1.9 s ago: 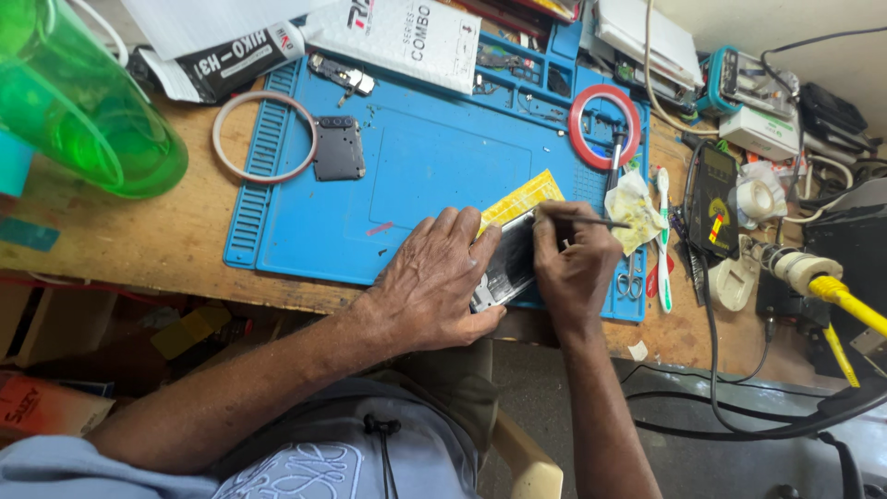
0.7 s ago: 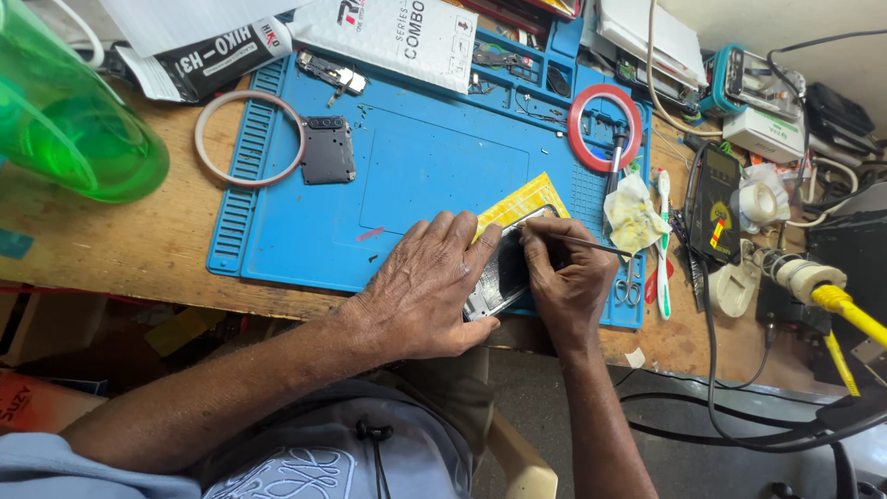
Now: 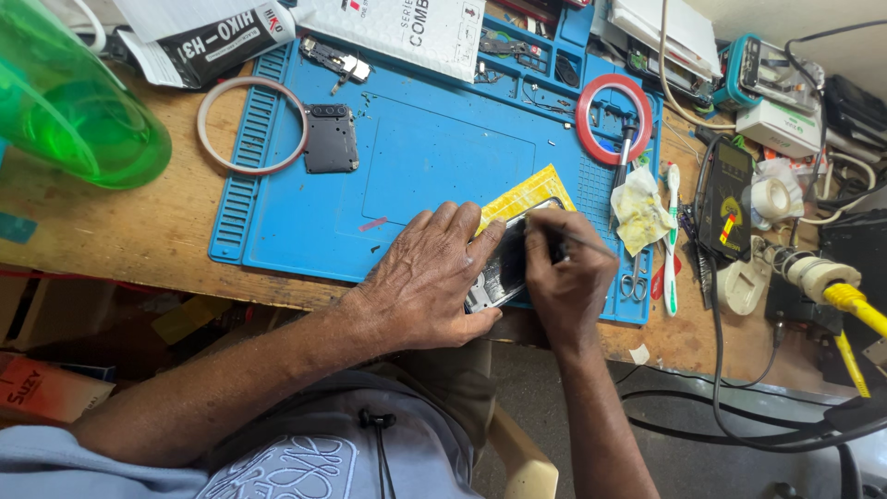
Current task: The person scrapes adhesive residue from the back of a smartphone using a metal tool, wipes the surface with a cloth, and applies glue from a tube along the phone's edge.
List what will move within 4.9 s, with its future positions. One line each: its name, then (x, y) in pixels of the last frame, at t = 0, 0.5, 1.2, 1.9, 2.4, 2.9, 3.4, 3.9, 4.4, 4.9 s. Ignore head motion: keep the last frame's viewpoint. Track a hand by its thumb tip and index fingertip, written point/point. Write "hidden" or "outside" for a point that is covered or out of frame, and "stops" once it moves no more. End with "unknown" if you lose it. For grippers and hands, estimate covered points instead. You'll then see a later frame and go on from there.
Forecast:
smartphone body without screen: (506, 259) (505, 268) (514, 262) (510, 261) (510, 264) (511, 262) (513, 263) (513, 262) (511, 269) (525, 259)
thin metal scraping tool: (571, 238) (565, 265) (591, 258) (576, 272) (567, 281) (569, 279) (577, 276) (588, 267) (598, 273) (613, 277)
right hand: (529, 222)/(532, 216) (533, 228)/(535, 219) (541, 228)/(545, 219) (537, 239)/(540, 226) (533, 243)/(537, 228) (537, 239)/(540, 226) (538, 239)/(542, 226) (545, 228)/(548, 218) (551, 235)/(552, 221) (564, 240)/(569, 226)

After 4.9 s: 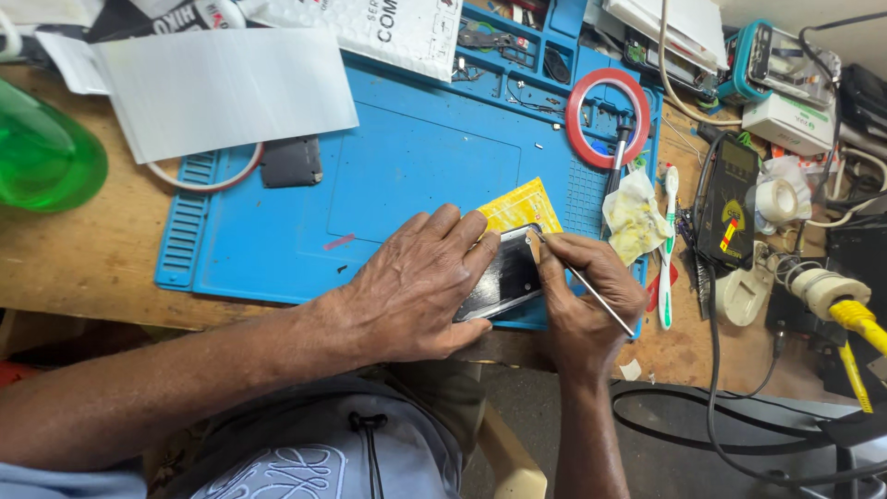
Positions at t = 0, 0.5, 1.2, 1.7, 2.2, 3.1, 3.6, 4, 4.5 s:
thin metal scraping tool: (593, 294) (578, 284) (569, 306) (554, 305) (587, 293) (581, 278) (584, 265) stops
right hand: (543, 253)/(547, 238) (533, 245)/(536, 234) (543, 252)/(540, 227) (538, 256)/(538, 226) (538, 252)/(542, 238) (520, 245)/(529, 248) stops

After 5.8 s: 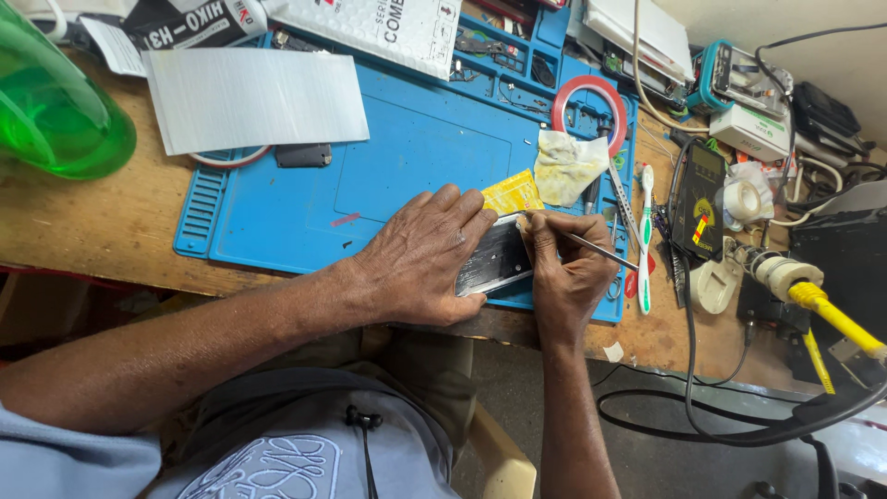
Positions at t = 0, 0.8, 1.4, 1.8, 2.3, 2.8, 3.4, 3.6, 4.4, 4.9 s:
smartphone body without screen: (493, 258) (486, 258) (490, 249) (477, 246) (465, 252) (463, 249) (474, 251) stops
thin metal scraping tool: (592, 247) (568, 241) (638, 219) hidden hidden hidden hidden hidden hidden hidden
yellow-stained white cloth: (570, 166) (570, 166) (570, 166) (600, 175) (452, 209) (457, 204) (587, 229) stops
left hand: (472, 300)/(483, 222) (468, 296)/(484, 218) (460, 286)/(486, 213) (430, 298)/(451, 214) (436, 289)/(451, 220) (431, 282)/(446, 218) (454, 226)/(459, 192) (478, 218)/(467, 207) (483, 218)/(474, 208) (481, 218)/(478, 206)
right hand: (538, 215)/(546, 221) (519, 217)/(529, 222) (614, 223)/(625, 207) (612, 181)/(614, 173) (469, 209)/(472, 203) (468, 207)/(467, 200) (561, 213)/(557, 193) (524, 214)/(525, 202) (528, 222)/(531, 212) (519, 276)/(534, 240)

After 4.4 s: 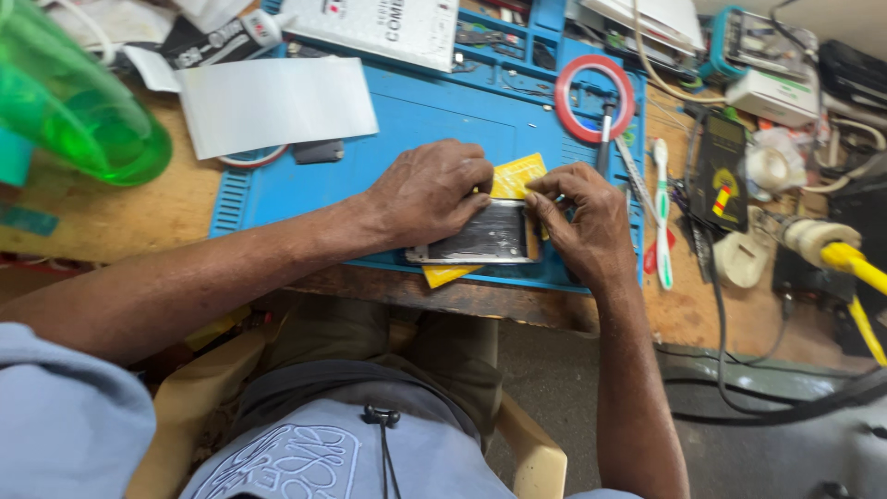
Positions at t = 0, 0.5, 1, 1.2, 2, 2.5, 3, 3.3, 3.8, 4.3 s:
smartphone body without screen: (477, 233) (477, 232) (489, 232) (495, 224) (496, 221) (496, 215) (485, 219) (485, 219) (476, 218) (472, 228)
yellow-stained white cloth: (587, 196) (584, 194) (584, 194) (584, 194) (561, 212) (550, 191) (601, 261) (595, 249) (585, 224) (585, 224)
left hand: (486, 200)/(477, 191) (484, 200)/(481, 189) (498, 262)/(521, 197) (499, 251)/(517, 185) (505, 240)/(528, 190) (508, 241)/(538, 173) (481, 176)/(500, 147) (461, 198)/(458, 182) (475, 179)/(469, 174) (477, 188)/(478, 180)
right hand: (533, 201)/(535, 191) (528, 255)/(541, 219) (537, 243)/(547, 212) (575, 225)/(586, 200) (543, 244)/(537, 228) (529, 216)/(527, 203) (605, 274)/(611, 238) (544, 235)/(551, 205) (508, 183)/(508, 172) (506, 198)/(509, 191)

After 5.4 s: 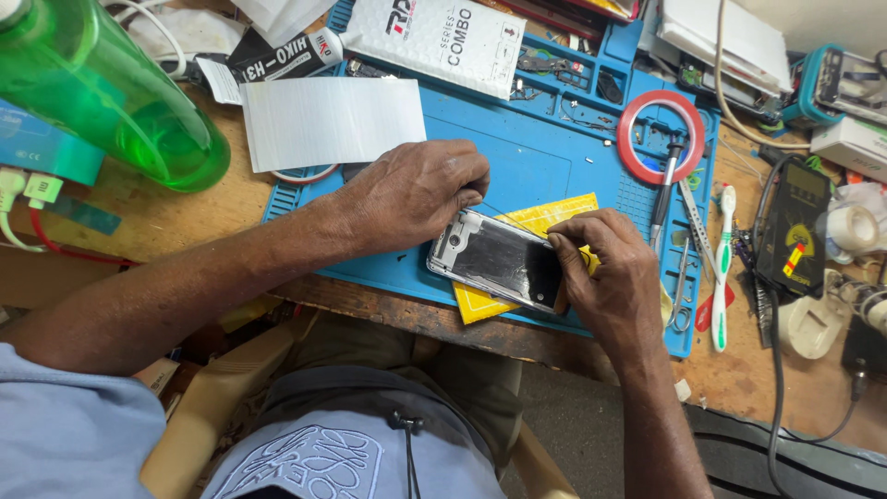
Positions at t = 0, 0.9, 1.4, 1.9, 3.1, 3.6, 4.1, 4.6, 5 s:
smartphone body without screen: (502, 263) (502, 263) (502, 263) (502, 263) (502, 263) (502, 263) (502, 263) (527, 247) (563, 380)
thin black phone bezel frame: (507, 249) (534, 213) (530, 211) (527, 208) (533, 189) (544, 172) (556, 154) stops
left hand: (478, 204)/(472, 196) (491, 162)/(493, 161) (483, 150)/(490, 152) (483, 143)/(490, 149) (493, 129)/(495, 131) (497, 132)/(501, 131) (486, 159)/(498, 124) (458, 269)/(491, 182) (446, 406)/(494, 261)
right hand: (554, 239)/(559, 231) (542, 181)/(543, 174) (546, 183)/(545, 173) (547, 183)/(545, 171) (643, 124)/(643, 119) (607, 186)/(607, 172) (642, 201)/(640, 195) (569, 332)/(624, 244) (655, 386)/(683, 322)

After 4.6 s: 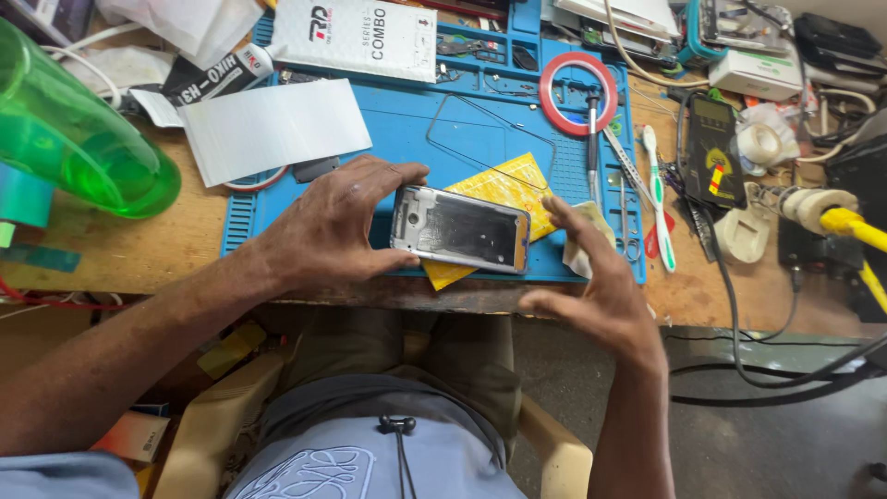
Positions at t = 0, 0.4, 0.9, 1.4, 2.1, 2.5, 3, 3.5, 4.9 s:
smartphone body without screen: (460, 230) (509, 354) (458, 232) (449, 230) (434, 230) (442, 221) (456, 214) (463, 219) (439, 195)
yellow-stained white cloth: (588, 236) (588, 236) (589, 228) (517, 230) (479, 200) (432, 241) (402, 248) (378, 234) (573, 190)
left hand: (405, 265)/(420, 172) (396, 407)/(413, 254) (404, 275)/(410, 180) (395, 270)/(397, 177) (403, 273)/(392, 165) (405, 268)/(391, 170) (383, 246)/(394, 188) (373, 240)/(392, 169) outside
right hand: (527, 302)/(563, 208) (609, 338)/(624, 272) (587, 236)/(591, 219) (522, 276)/(524, 234) (442, 255)/(484, 192) (439, 314)/(451, 238) (386, 308)/(398, 235) (390, 263)/(388, 240) (582, 269)/(594, 247)

